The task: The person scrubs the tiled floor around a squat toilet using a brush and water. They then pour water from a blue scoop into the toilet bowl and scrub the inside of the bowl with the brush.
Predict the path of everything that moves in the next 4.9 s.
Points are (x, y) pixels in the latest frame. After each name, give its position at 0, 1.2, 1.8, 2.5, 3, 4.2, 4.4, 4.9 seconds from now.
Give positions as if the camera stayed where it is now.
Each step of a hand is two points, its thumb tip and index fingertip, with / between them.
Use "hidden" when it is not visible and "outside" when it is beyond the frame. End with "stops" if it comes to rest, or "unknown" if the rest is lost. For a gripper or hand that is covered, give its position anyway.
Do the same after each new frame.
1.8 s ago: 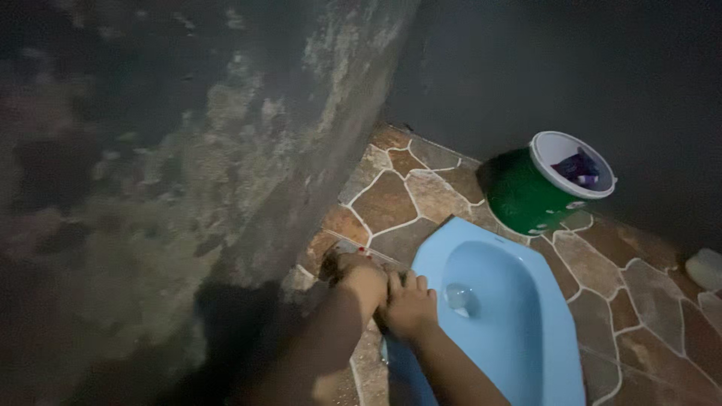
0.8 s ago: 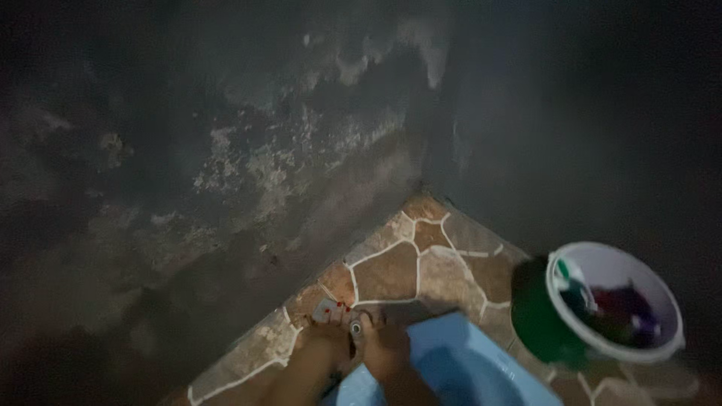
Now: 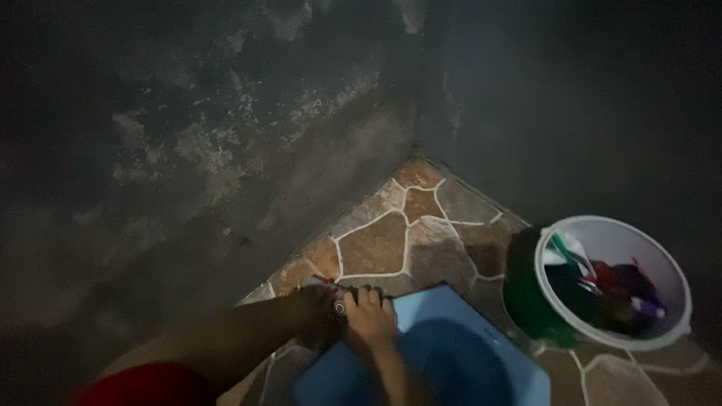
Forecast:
gray scrub brush with yellow bristles: (341, 302) (368, 227) (292, 294) (407, 196) (387, 207) (392, 273) (429, 271) (493, 272)
left hand: (347, 324)/(339, 301) (351, 261)/(364, 217) (284, 326)/(284, 286) (390, 226)/(404, 188) (366, 244)/(385, 201) (387, 313)/(374, 260) (425, 300)/(410, 256) (491, 293)/(470, 252)
right hand: (351, 310)/(350, 296) (374, 240)/(379, 222) (291, 305)/(299, 291) (411, 213)/(414, 212) (387, 215)/(395, 204) (622, 362)/(628, 324) (628, 368)/(638, 344) (661, 370)/(666, 345)

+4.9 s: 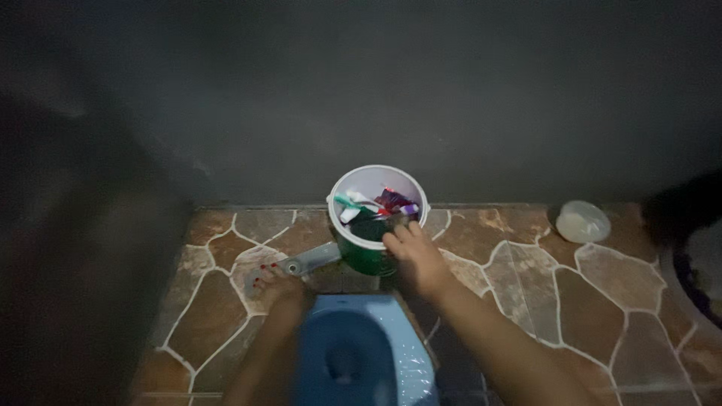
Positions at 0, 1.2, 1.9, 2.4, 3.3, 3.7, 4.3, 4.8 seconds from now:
gray scrub brush with yellow bristles: (293, 266) (495, 250) (634, 317) (654, 335) (406, 260) (305, 269) (226, 313) (221, 318)
small green bucket of toiletries: (376, 219) (701, 293) (693, 284) (693, 284) (693, 284) (693, 284) hidden hidden
blue plastic water scoop: hidden outside outside outside (601, 313) (487, 266) (396, 275) (372, 278)
left hand: (302, 284)/(265, 265) (498, 287)/(479, 249) (624, 339)/(616, 305) (645, 358)/(634, 320) (404, 300)/(394, 260) (311, 305)/(291, 277) (219, 349)/(215, 332) (231, 351)/(211, 322)
right hand: (396, 262)/(388, 243) outside outside outside (562, 334)/(556, 326) (466, 295)/(464, 290) (368, 304)/(378, 294) (388, 256)/(381, 261)

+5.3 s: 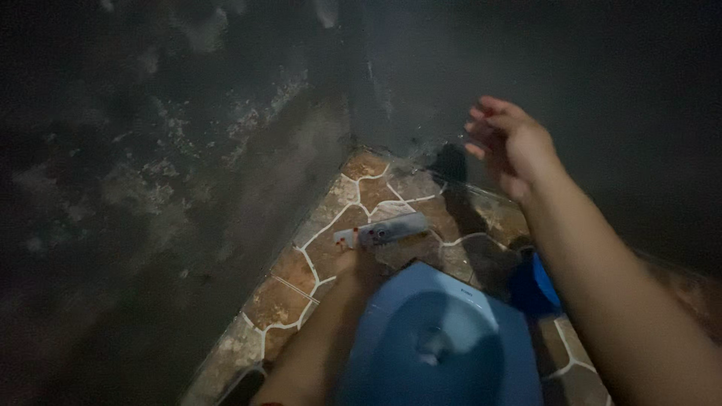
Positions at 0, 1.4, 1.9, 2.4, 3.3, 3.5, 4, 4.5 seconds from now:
gray scrub brush with yellow bristles: (380, 232) (385, 199) (390, 144) (436, 163) (386, 144) (409, 156) (466, 184) (390, 143)
left hand: (380, 258)/(368, 233) (376, 218)/(367, 197) (378, 176)/(376, 145) (428, 198)/(425, 156) (375, 171)/(370, 141) (395, 181)/(392, 149) (449, 199)/(453, 165) (370, 165)/(373, 134)
right hand: (496, 114)/(485, 99) (390, 217)/(380, 201) (389, 151)/(393, 149) (428, 177)/(432, 163) (381, 178)/(379, 143) (403, 175)/(401, 156) (450, 202)/(458, 180) (384, 157)/(385, 141)

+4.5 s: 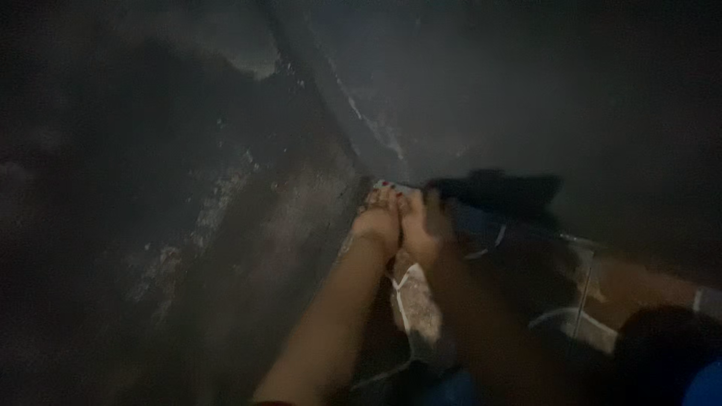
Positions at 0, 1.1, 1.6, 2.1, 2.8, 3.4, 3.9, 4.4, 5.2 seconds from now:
gray scrub brush with yellow bristles: (415, 198) (523, 253) (397, 194) (372, 260) (333, 344) (394, 210) (362, 309) (351, 359) (397, 183)
left hand: (392, 232)/(390, 188) (496, 274)/(494, 225) (378, 230)/(377, 185) (351, 298)/(353, 249) (329, 389)/(322, 336) (382, 252)/(381, 205) (356, 363)/(352, 309) outside/(340, 357) (399, 235)/(381, 178)
right hand: (409, 220)/(408, 196) (498, 263)/(512, 249) (391, 193)/(409, 178) (359, 277)/(371, 250) (345, 382)/(331, 359) (388, 221)/(404, 206) (376, 344)/(363, 327) (370, 404)/(350, 375) (402, 214)/(398, 196)

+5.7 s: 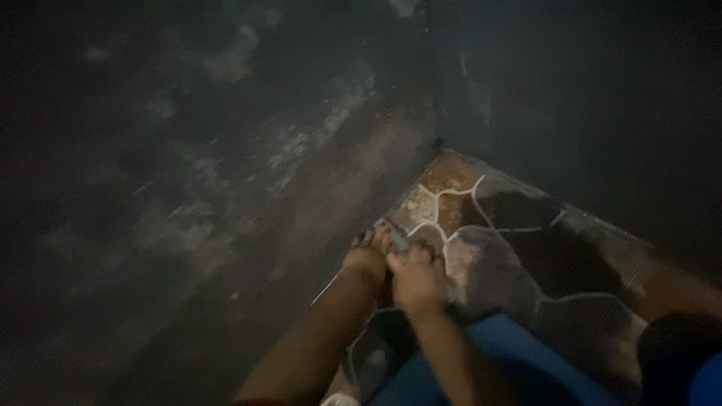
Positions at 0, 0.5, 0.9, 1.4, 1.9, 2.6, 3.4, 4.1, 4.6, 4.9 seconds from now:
gray scrub brush with yellow bristles: (400, 241) (362, 294) (376, 263) (464, 145) (479, 146) (452, 281) (568, 199) (407, 234) (351, 303) (379, 270)
left hand: (389, 279)/(393, 239) (344, 315)/(351, 285) (361, 290)/(366, 259) (449, 183)/(451, 138) (457, 188)/(459, 135) (437, 330)/(439, 278) (551, 215)/(557, 189) (394, 267)/(397, 220) (342, 335)/(342, 297) (366, 306)/(371, 265)
right hand: (405, 281)/(396, 256) (361, 325)/(353, 307) (380, 297)/(372, 281) (454, 160)/(473, 147) (471, 183)/(479, 151) (465, 301)/(459, 277) (547, 231)/(561, 208) (398, 243)/(409, 251) (351, 333)/(348, 319) (379, 298)/(377, 284)

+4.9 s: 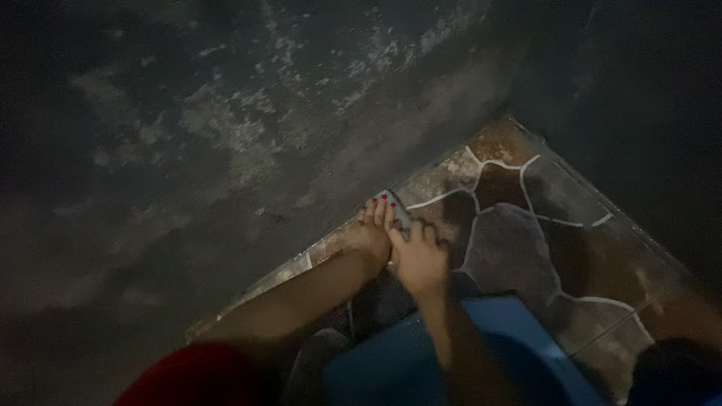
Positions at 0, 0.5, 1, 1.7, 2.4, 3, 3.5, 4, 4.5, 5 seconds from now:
gray scrub brush with yellow bristles: (404, 222) (529, 139) (603, 131) (601, 327) (509, 310) (594, 317) (646, 362) (685, 378) (662, 362) (700, 371)
left hand: (381, 254)/(395, 215) (513, 173)/(515, 114) (564, 161)/(579, 115) (573, 331)/(590, 304) (479, 302)/(472, 300) (555, 297)/(561, 288) (610, 368)/(652, 336) outside (676, 383)/(694, 366) outside
right hand: (397, 250)/(397, 235) (520, 175)/(522, 145) (594, 171)/(588, 143) (595, 360)/(599, 330) (500, 323)/(516, 305) (580, 338)/(589, 303) outside outside outside outside

